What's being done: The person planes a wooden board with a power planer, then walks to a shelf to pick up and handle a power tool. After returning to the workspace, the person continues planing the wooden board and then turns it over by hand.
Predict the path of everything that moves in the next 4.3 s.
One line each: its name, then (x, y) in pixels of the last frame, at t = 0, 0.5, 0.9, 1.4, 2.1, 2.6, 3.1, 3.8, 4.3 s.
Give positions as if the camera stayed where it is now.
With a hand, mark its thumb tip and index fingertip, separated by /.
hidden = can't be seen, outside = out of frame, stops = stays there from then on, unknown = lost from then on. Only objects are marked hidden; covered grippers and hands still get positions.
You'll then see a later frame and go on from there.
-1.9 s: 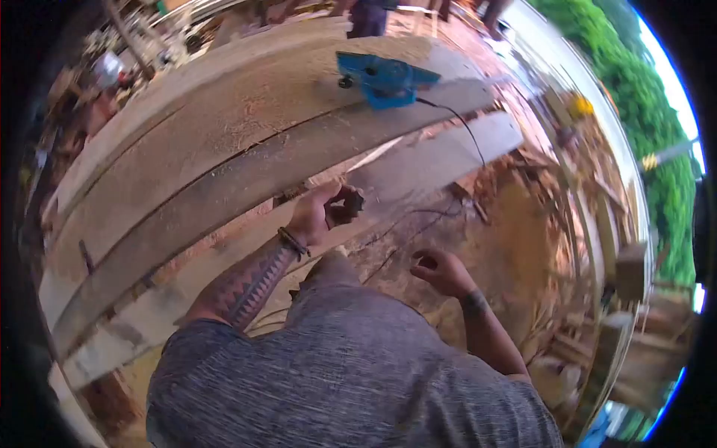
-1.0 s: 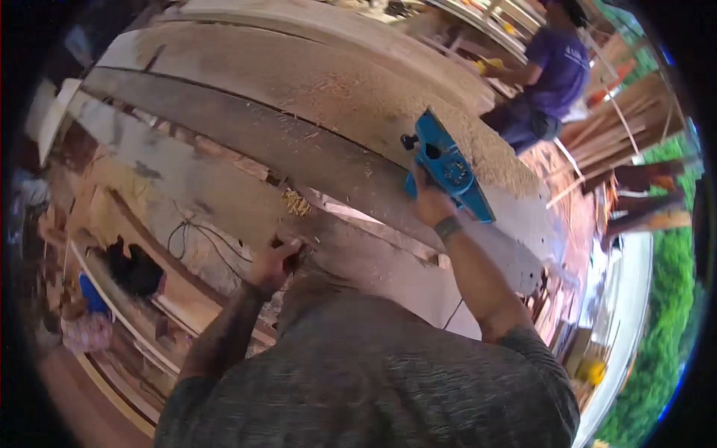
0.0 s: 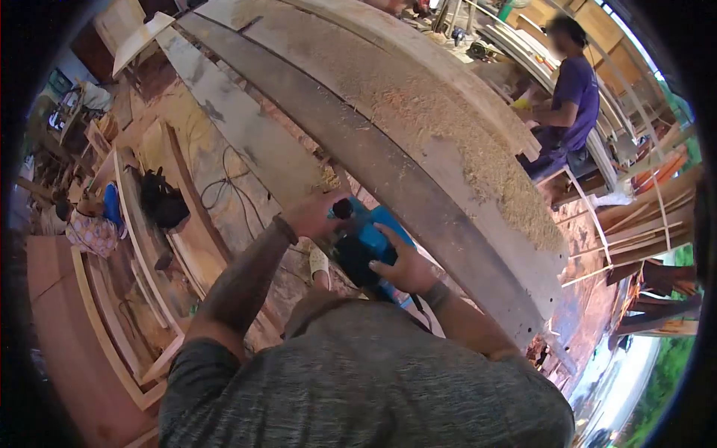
blue electric power planer: (370, 249) (369, 264) (372, 258) (370, 261) (364, 249) stops
black knob with threaded shaft: (343, 208) hidden hidden hidden (327, 211) hidden hidden hidden hidden
left hand: (350, 224)/(350, 194) (332, 222)/(335, 207) (331, 225)/(331, 211) (333, 223)/(333, 207) (335, 225)/(335, 203) (333, 227)/(336, 203) stops
right hand: (372, 267)/(379, 226) (339, 214)/(352, 216) (336, 220)/(340, 210) (323, 222)/(330, 213) (344, 214)/(338, 205) (333, 219)/(336, 208) (338, 229)/(330, 214) (336, 211)/(336, 200) (346, 212)/(345, 206)

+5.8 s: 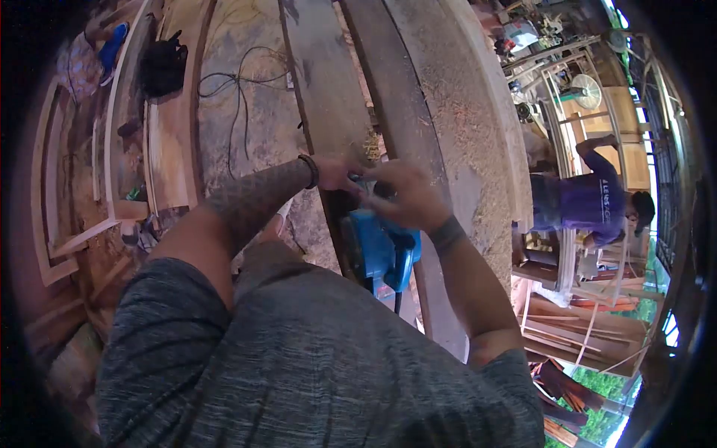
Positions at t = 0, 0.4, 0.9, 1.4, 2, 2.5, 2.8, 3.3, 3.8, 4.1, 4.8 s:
black knob with threaded shaft: hidden hidden hidden hidden hidden hidden hidden (369, 179) (412, 210) (408, 211) hidden
black knob with threaded shaft: (379, 188) (374, 186) (369, 184) (364, 181) (377, 183) (388, 185) (422, 187) (427, 194) (430, 202) (431, 207) (455, 192)
left hand: (359, 195)/(364, 176) (364, 195)/(370, 176) (364, 199)/(376, 175) (358, 198)/(367, 177) (362, 197)/(374, 172) (363, 197)/(378, 172) (363, 198)/(377, 172) (403, 142)/(407, 161) (474, 170)/(460, 206) (474, 178)/(452, 198) (428, 176)/(425, 167)
right hand: (370, 196)/(367, 174) (378, 198)/(387, 183) (376, 208)/(374, 195) (362, 195)/(369, 169) (377, 195)/(380, 180) (396, 204)/(388, 194) (424, 196)/(421, 177) (438, 190)/(421, 184) (444, 202)/(430, 185) (436, 213)/(429, 191) (446, 194)/(454, 186)

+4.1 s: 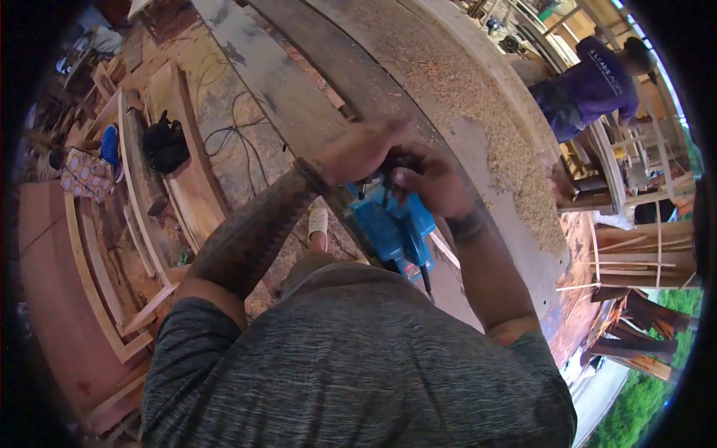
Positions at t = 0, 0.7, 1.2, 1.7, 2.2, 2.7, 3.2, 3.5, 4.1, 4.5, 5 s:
black knob with threaded shaft: (363, 183) hidden hidden (384, 149) (393, 161) (387, 163) (390, 163) (381, 162) (365, 170) (371, 175) (366, 175)
black knob with threaded shaft: (394, 170) (443, 146) (464, 166) stops
left hand: (408, 122)/(411, 152) (397, 142)/(397, 135) (359, 162)/(356, 159) (381, 109)/(386, 115) (354, 179)/(361, 159) (356, 176)/(355, 171) (363, 182)/(363, 171) (361, 181)/(365, 154) (362, 183)/(363, 151) (340, 154)/(335, 133) (333, 146)/(330, 135)
right hand: (394, 174)/(385, 156) (432, 152)/(440, 141) (460, 168)/(468, 157) (370, 154)/(371, 133) (394, 155)/(397, 154) (387, 161)/(395, 161) (383, 167)/(392, 160) (374, 169)/(383, 157) (373, 181)/(363, 160) (369, 178)/(374, 168) (362, 179)/(371, 163)

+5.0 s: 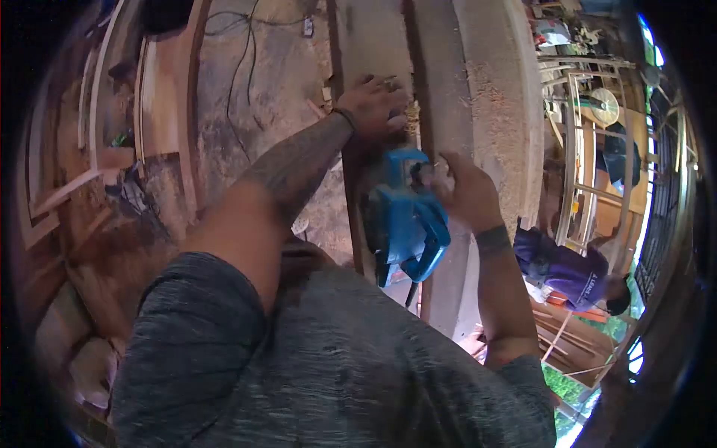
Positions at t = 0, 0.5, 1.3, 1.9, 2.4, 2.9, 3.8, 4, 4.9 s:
left hand: (399, 118)/(400, 103) (396, 115)/(400, 97) (390, 120)/(402, 111) (384, 62)/(399, 53) (386, 56)/(394, 47) (385, 60)/(395, 47) (385, 57)/(394, 46) stops
right hand: (428, 182)/(440, 170) (440, 199)/(446, 174) (419, 172)/(436, 180) (408, 163)/(426, 167) (415, 171)/(431, 180) (415, 176)/(430, 191) (417, 176)/(432, 180) (412, 164)/(429, 171) (410, 170)/(429, 174)

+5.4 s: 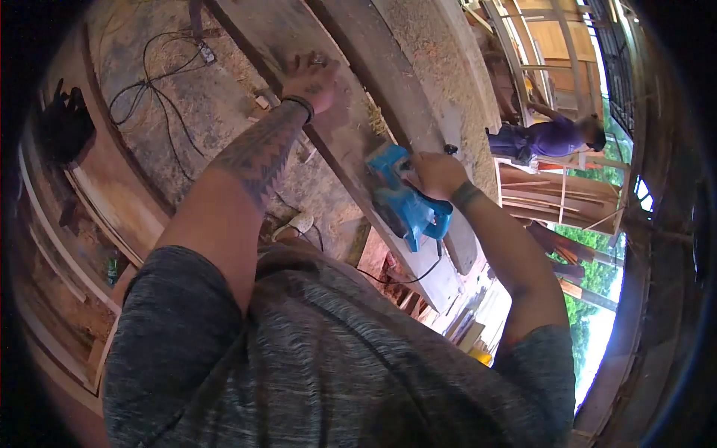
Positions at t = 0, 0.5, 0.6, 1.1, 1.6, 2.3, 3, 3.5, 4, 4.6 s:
black knob with threaded shaft: (409, 167) (410, 165) (412, 167) (439, 178) (457, 187) (468, 171) (486, 234) (495, 274) hidden hidden
black knob with threaded shaft: (450, 149) (450, 149) (450, 149) (450, 149) (450, 149) (472, 156) (491, 233) (501, 258) (378, 244) outside
left hand: (332, 84)/(331, 68) (332, 81)/(333, 66) (334, 81)/(335, 68) (339, 81)/(335, 69) (318, 127)/(312, 116) (294, 243)/(282, 234) (261, 177)/(254, 170) (288, 210)/(278, 204) (356, 263)/(350, 263) outside/(192, 2)
right hand: (408, 172)/(419, 164) (408, 173)/(421, 167) (408, 171)/(422, 167) (465, 202)/(456, 206) (452, 187)/(452, 183) (477, 160)/(476, 157) (490, 238)/(503, 231) (510, 267)/(510, 262) (397, 281)/(408, 247) (233, 126)/(245, 106)

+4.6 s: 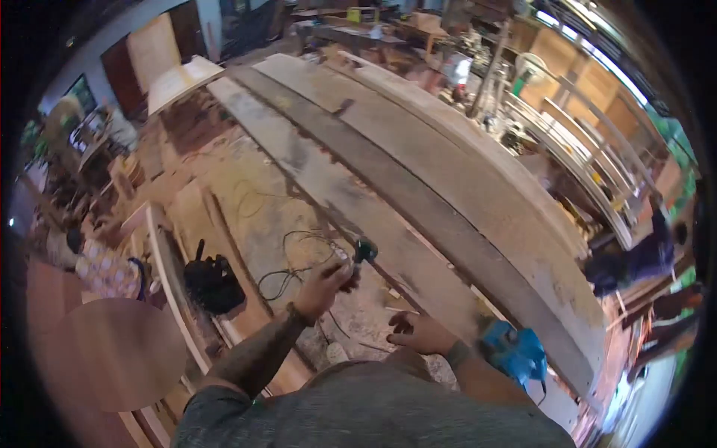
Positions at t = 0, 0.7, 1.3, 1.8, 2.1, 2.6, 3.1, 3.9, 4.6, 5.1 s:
black knob with threaded shaft: hidden hidden hidden hidden hidden hidden hidden (183, 92) (149, 108) (147, 111)
black knob with threaded shaft: (363, 250) (386, 151) (317, 151) (196, 181) (200, 150) (202, 116) (181, 107) (140, 122) (109, 136) (135, 102)
left hand: (349, 270)/(356, 276) (375, 160)/(375, 163) (297, 148)/(304, 157) (183, 182)/(188, 190) (189, 152)/(192, 155) (192, 115)/(195, 118) (181, 101)/(185, 102) (131, 140)/(132, 141) (111, 136)/(109, 135) (143, 88)/(134, 101)
right hand: (392, 340)/(394, 326) (389, 253)/(394, 247) (337, 213)/(332, 204) (240, 168)/(241, 162) (207, 148)/(209, 150) (198, 111)/(198, 115) (181, 98)/(183, 99) (183, 94)/(183, 95) (151, 108)/(150, 110) (150, 109)/(148, 112)

